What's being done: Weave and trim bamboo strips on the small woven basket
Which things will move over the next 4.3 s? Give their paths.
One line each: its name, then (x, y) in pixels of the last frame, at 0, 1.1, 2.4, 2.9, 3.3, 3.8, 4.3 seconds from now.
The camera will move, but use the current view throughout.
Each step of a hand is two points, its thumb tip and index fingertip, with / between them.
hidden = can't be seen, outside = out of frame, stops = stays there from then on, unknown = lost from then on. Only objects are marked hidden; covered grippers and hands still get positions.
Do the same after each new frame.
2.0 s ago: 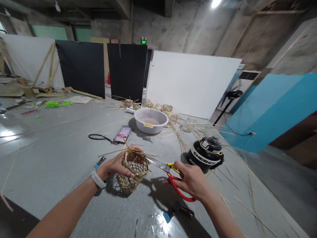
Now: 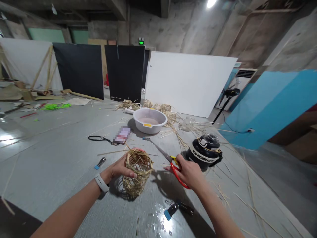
small woven bamboo basket: (137, 173) (136, 194) (151, 173) (151, 173) (152, 173) (153, 175) (154, 178)
scissors with red and yellow handles: (173, 163) (169, 170) stops
left hand: (134, 178)/(143, 153) (134, 177)/(150, 167) (148, 184)/(151, 159) (148, 186)/(153, 161) (149, 187)/(153, 161) (149, 190)/(153, 162) (151, 193)/(155, 164)
right hand: (169, 167)/(175, 166) (141, 164)/(143, 166) (162, 159)/(159, 160) (161, 159)/(162, 163) (163, 159)/(162, 162) (162, 155)/(161, 159) (165, 161)/(167, 166)

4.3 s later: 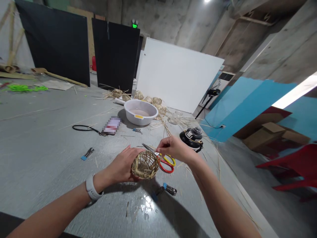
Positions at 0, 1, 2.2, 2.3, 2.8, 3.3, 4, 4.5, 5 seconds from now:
small woven bamboo basket: (145, 165) (146, 166) (142, 157) (142, 154) (141, 155) (142, 156) (143, 158) (142, 156) (136, 147)
left hand: (142, 179)/(147, 153) (140, 178)/(146, 154) (142, 171)/(142, 145) (143, 169)/(141, 143) (142, 170)/(141, 143) (144, 171)/(142, 145) (144, 171)/(143, 146) (144, 170)/(142, 145) (143, 160)/(135, 138)
right hand: (157, 150)/(158, 155) (165, 151)/(164, 154) (145, 138)/(152, 138) (144, 136)/(150, 140) (152, 140)/(152, 142) (154, 143)/(154, 145) (156, 144)/(153, 146) (149, 142)/(148, 143) (147, 136)/(143, 134)

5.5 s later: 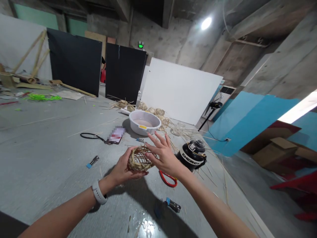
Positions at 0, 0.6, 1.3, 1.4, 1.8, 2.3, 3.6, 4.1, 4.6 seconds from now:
small woven bamboo basket: (141, 159) (145, 169) (144, 178) (145, 176) (146, 173) (146, 172) (146, 169) (147, 173) (147, 177)
left hand: (146, 173)/(140, 148) (144, 186)/(144, 156) (138, 195)/(147, 163) (139, 193)/(147, 160) (140, 176)/(145, 163) (140, 173)/(144, 164) (139, 173)/(145, 157) (142, 178)/(139, 153) (140, 190)/(138, 152)
right hand: (146, 153)/(143, 145) (160, 147)/(159, 150) (166, 157)/(168, 166) (168, 159)/(170, 166) (169, 159)/(173, 166) (171, 157)/(179, 165) (161, 151)/(167, 159) (148, 156)/(148, 159) (144, 156)/(147, 159)

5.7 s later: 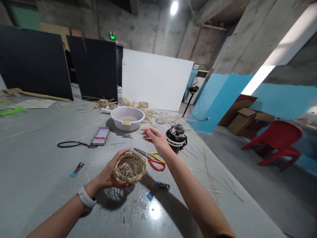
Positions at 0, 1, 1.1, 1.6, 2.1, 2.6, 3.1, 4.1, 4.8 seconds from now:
small woven bamboo basket: (130, 168) (131, 169) (126, 162) (116, 152) (119, 155) (120, 155) (126, 165) (124, 164) (122, 156)
scissors with red and yellow handles: (151, 157) (151, 157) (151, 157) (151, 157) (150, 152) (154, 144) (148, 152) (152, 156) (157, 153)
left hand: (131, 184)/(130, 148) (129, 183)/(127, 144) (127, 174)/(123, 141) (112, 147)/(117, 146) (117, 149)/(121, 149) (119, 152)/(122, 144) (123, 162)/(129, 153) (123, 164)/(125, 148) (126, 166)/(121, 143)
right hand: (142, 130)/(140, 134) (143, 150)/(142, 153) (147, 145)/(143, 147) (159, 179)/(154, 172) (159, 163)/(157, 158) (152, 157)/(155, 156) (142, 170)/(147, 158) (142, 168)/(149, 164) (148, 156)/(154, 160)

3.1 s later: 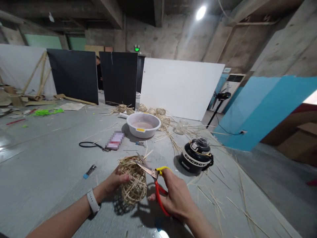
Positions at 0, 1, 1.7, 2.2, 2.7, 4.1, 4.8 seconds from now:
small woven bamboo basket: (133, 180) (132, 178) (131, 168) (136, 169) (137, 172) (138, 184) (138, 186)
scissors with red and yellow handles: (157, 180) (162, 182) (169, 176) (165, 179) (164, 178) (165, 183) (167, 182)
left hand: (130, 177)/(138, 166) (130, 179)/(135, 159) (133, 182)/(131, 154) (135, 182)/(132, 157) (136, 185)/(133, 158) (135, 202)/(140, 168) (134, 205)/(142, 171)
right hand: (150, 191)/(158, 176) (151, 188)/(160, 184) (159, 174)/(167, 180) (157, 181)/(166, 181) (155, 183)/(165, 179) (156, 195)/(165, 183) (168, 185)/(173, 182)

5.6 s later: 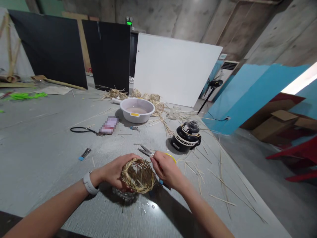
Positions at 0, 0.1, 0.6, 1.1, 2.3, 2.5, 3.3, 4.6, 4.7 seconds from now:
small woven bamboo basket: (138, 176) (137, 175) (140, 169) (142, 169) (129, 146) (127, 142) (126, 141) (129, 151) (129, 151)
left hand: (132, 192)/(143, 163) (131, 192)/(143, 163) (135, 181)/(140, 156) (141, 176)/(141, 153) (127, 153)/(127, 137) (122, 147)/(125, 134) (122, 145)/(124, 132) (127, 150)/(135, 141) (127, 150)/(134, 140)
right hand: (151, 158)/(153, 165) (157, 153)/(158, 160) (154, 156)/(152, 160) (147, 165)/(145, 168) (163, 164)/(163, 162) (161, 176)/(161, 168) (160, 161)/(161, 157) (156, 165)/(159, 166) (156, 165)/(159, 165)

